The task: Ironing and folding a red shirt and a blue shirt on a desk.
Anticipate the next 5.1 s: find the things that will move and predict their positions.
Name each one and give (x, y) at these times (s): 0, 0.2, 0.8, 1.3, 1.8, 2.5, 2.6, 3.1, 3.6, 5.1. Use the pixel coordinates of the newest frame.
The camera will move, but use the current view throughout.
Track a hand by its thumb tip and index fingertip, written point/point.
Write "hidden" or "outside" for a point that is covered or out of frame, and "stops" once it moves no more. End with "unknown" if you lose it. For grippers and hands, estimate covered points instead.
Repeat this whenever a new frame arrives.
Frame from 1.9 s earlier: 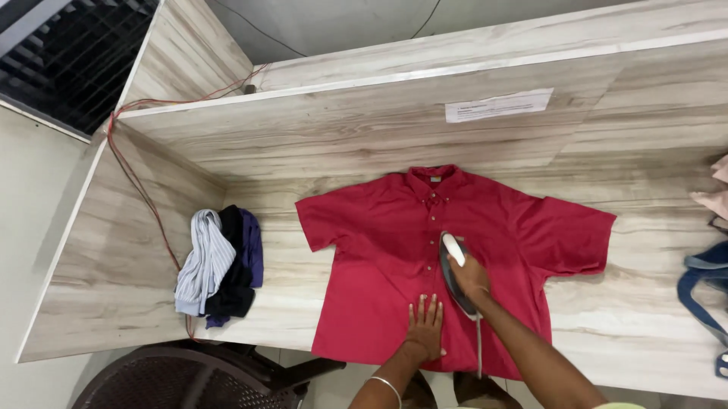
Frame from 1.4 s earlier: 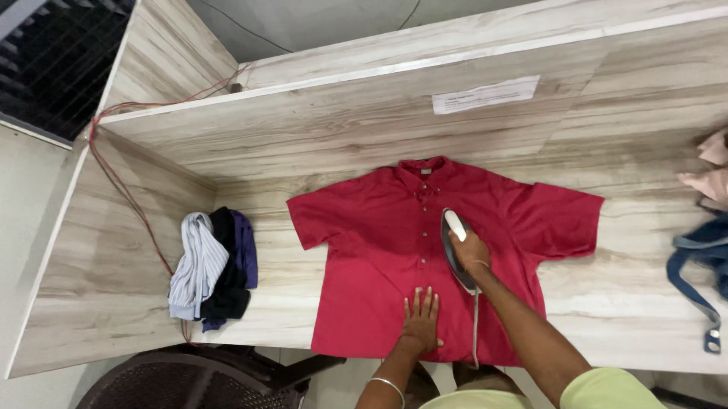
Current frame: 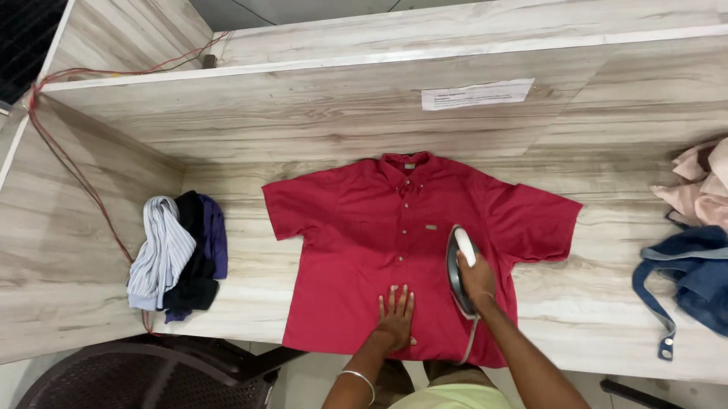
red button-up shirt: (403, 256) (403, 256) (403, 256) (403, 256) (417, 256) (450, 253) (456, 250) (449, 253) (449, 253) (454, 256)
clothes iron with white handle: (464, 269) (466, 232) (474, 317) (488, 293) outside (588, 390) (591, 384) (531, 319) (525, 335) (601, 369)
left hand: (418, 343)/(411, 292) (418, 343)/(411, 292) (421, 343)/(413, 293) (424, 341)/(416, 296) (489, 340)/(498, 307) (531, 261)/(525, 230) (533, 272)/(529, 244) (502, 368)/(501, 331) (491, 345)/(469, 295) (526, 358)/(542, 321)
right hand: (459, 252)/(468, 260) (462, 212)/(465, 228) (466, 302)/(475, 307) (485, 277)/(492, 280) outside (594, 373)/(586, 380) (592, 368)/(585, 373) (524, 306)/(532, 307) (516, 327)/(522, 320) (606, 357)/(601, 361)

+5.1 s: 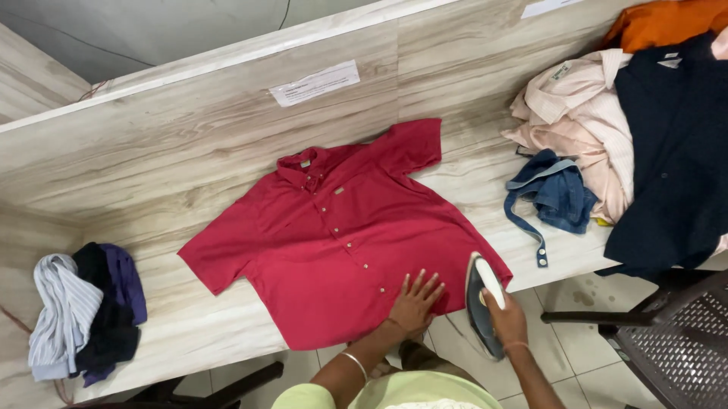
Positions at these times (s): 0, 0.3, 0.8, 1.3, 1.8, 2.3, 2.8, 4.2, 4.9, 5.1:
red button-up shirt: (350, 241) (364, 234) (365, 225) (365, 230) (365, 230) (370, 224) (375, 218) (344, 247) (317, 257) (294, 261)
clothes iron with white handle: (487, 303) (511, 354) (488, 280) (461, 238) (482, 209) (507, 297) (494, 336) (341, 301) (364, 315) (349, 307)
left hand: (433, 316)/(437, 278) (455, 278)/(455, 249) (450, 250)/(451, 220) (428, 331)/(429, 289) (423, 334)/(427, 290) (440, 317)/(435, 277) (463, 273)/(456, 238) (236, 297)/(212, 296) (256, 256)/(236, 241) (225, 267)/(202, 257)
right hand: (485, 291)/(488, 297) (510, 338)/(509, 350) (486, 266)/(486, 274) (456, 220)/(462, 225) (476, 187)/(482, 196) (510, 285)/(505, 295) (497, 322)/(495, 335) (334, 284)/(345, 286) (356, 303)/(367, 309) (344, 295)/(356, 299)

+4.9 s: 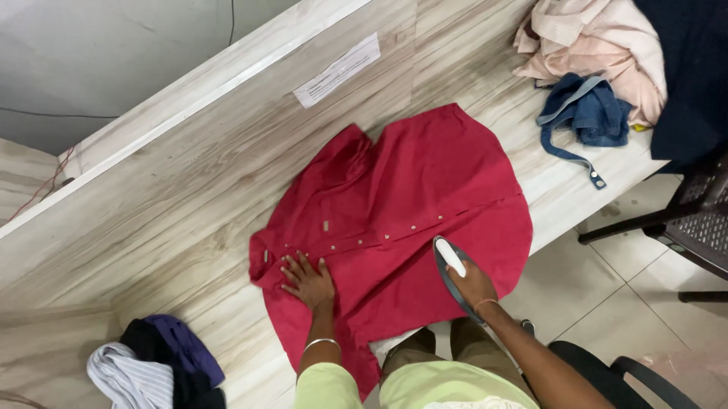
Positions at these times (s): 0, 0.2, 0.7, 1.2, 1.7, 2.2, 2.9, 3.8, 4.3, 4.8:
red button-up shirt: (392, 236) (371, 248) (360, 251) stops
clothes iron with white handle: (460, 277) (443, 274) (414, 275) (450, 263) (476, 239) (471, 260) (486, 291) (467, 234) (395, 211) (422, 169)
left hand: (322, 259)/(296, 251) (295, 280)/(268, 278) (386, 308)/(355, 263) (379, 320)/(353, 262) (387, 305)/(352, 255) (427, 302)/(404, 244) (427, 292)/(409, 249) (436, 318)/(421, 274) (405, 271)/(361, 232) (408, 276)/(366, 233)
right hand: (448, 267)/(457, 271) (435, 264)/(444, 265) (404, 267)/(414, 266) (442, 251)/(453, 249) (468, 225)/(474, 230) (463, 244)/(474, 246) (479, 271)/(484, 275) (459, 220)/(469, 223) (380, 199)/(391, 200) (411, 152)/(423, 151)

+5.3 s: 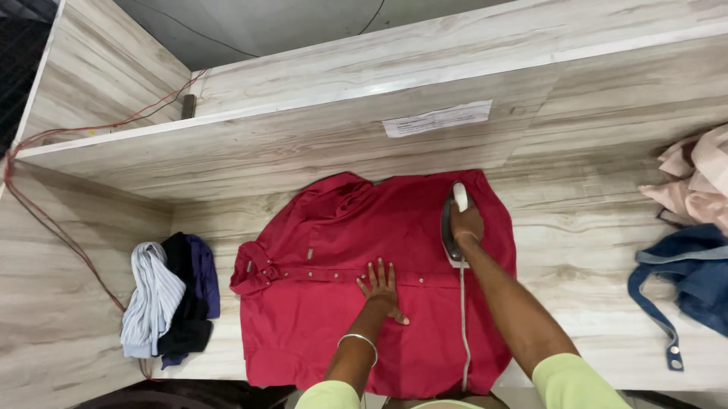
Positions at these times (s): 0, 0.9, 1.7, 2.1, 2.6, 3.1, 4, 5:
red button-up shirt: (378, 278) (378, 278) (378, 278) (378, 278) (378, 278) (358, 282) (367, 282) (368, 271)
clothes iron with white handle: (457, 223) (467, 230) (416, 235) (428, 247) (470, 256) (453, 312) (461, 315) (459, 348)
left hand: (405, 325)/(388, 262) (405, 325)/(389, 262) (408, 324)/(390, 262) (406, 322)/(387, 259) (409, 326)/(393, 263) (409, 323)/(391, 261) (401, 328)/(394, 263) (484, 203)/(488, 201)
right hand: (452, 201)/(463, 207) (464, 205)/(472, 217) (402, 236)/(406, 230) (415, 249)/(417, 239) (453, 250)/(465, 247) (443, 306)/(458, 310) (455, 292)/(469, 300) (453, 348)/(459, 340)

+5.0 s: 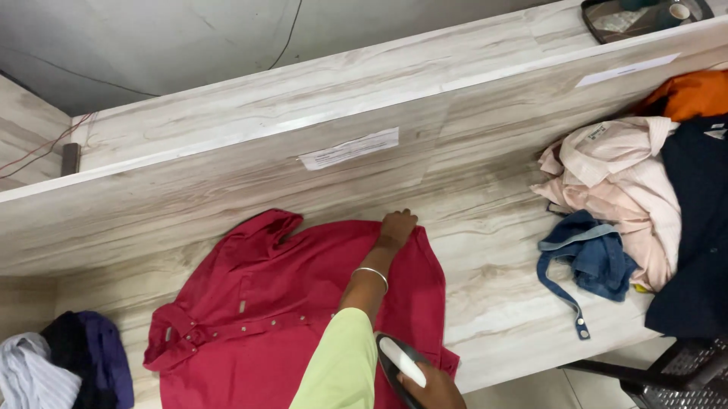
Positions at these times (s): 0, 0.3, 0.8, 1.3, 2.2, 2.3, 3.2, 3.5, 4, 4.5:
clothes iron with white handle: (407, 373) (436, 356) (423, 320) (342, 342) (222, 357) (222, 358) (195, 329) (157, 330) (158, 324) (172, 303)
left hand: (407, 225)/(410, 223) (398, 206)/(393, 199) (412, 368)/(397, 336) (378, 400)/(386, 372) (380, 368)/(385, 347) (382, 369)/(388, 346) (181, 360)/(136, 349) (188, 355)/(143, 343) (187, 359)/(141, 347) (186, 361)/(119, 367)
right hand: (402, 375)/(407, 365) (432, 362)/(437, 356) (417, 320)/(424, 316) (331, 357)/(335, 342) (200, 365)/(216, 344) (200, 366)/(215, 347) (182, 329)/(190, 319) (134, 329)/(147, 311) (134, 320)/(150, 304) (148, 304)/(162, 285)

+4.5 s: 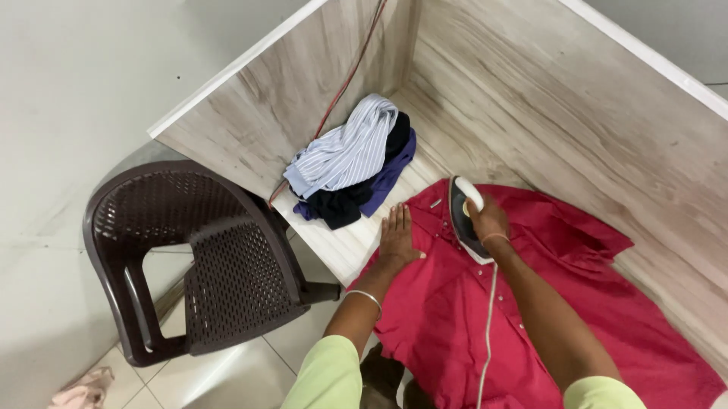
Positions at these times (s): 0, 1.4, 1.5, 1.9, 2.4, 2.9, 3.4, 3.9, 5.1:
red button-up shirt: (529, 301) (529, 301) (529, 301) (529, 301) (529, 301) (541, 380) outside outside outside
clothes iron with white handle: (471, 218) (520, 377) (534, 405) outside outside outside outside outside outside
left hand: (425, 255)/(405, 205) (422, 264)/(403, 214) (423, 262)/(403, 211) (421, 260)/(409, 212) (422, 261)/(409, 218) (428, 253)/(411, 222) (484, 274)/(482, 260) (581, 341)/(592, 326) outside
right hand: (467, 201)/(481, 200) (504, 367)/(516, 363) (518, 397)/(529, 395) outside outside outside outside outside outside

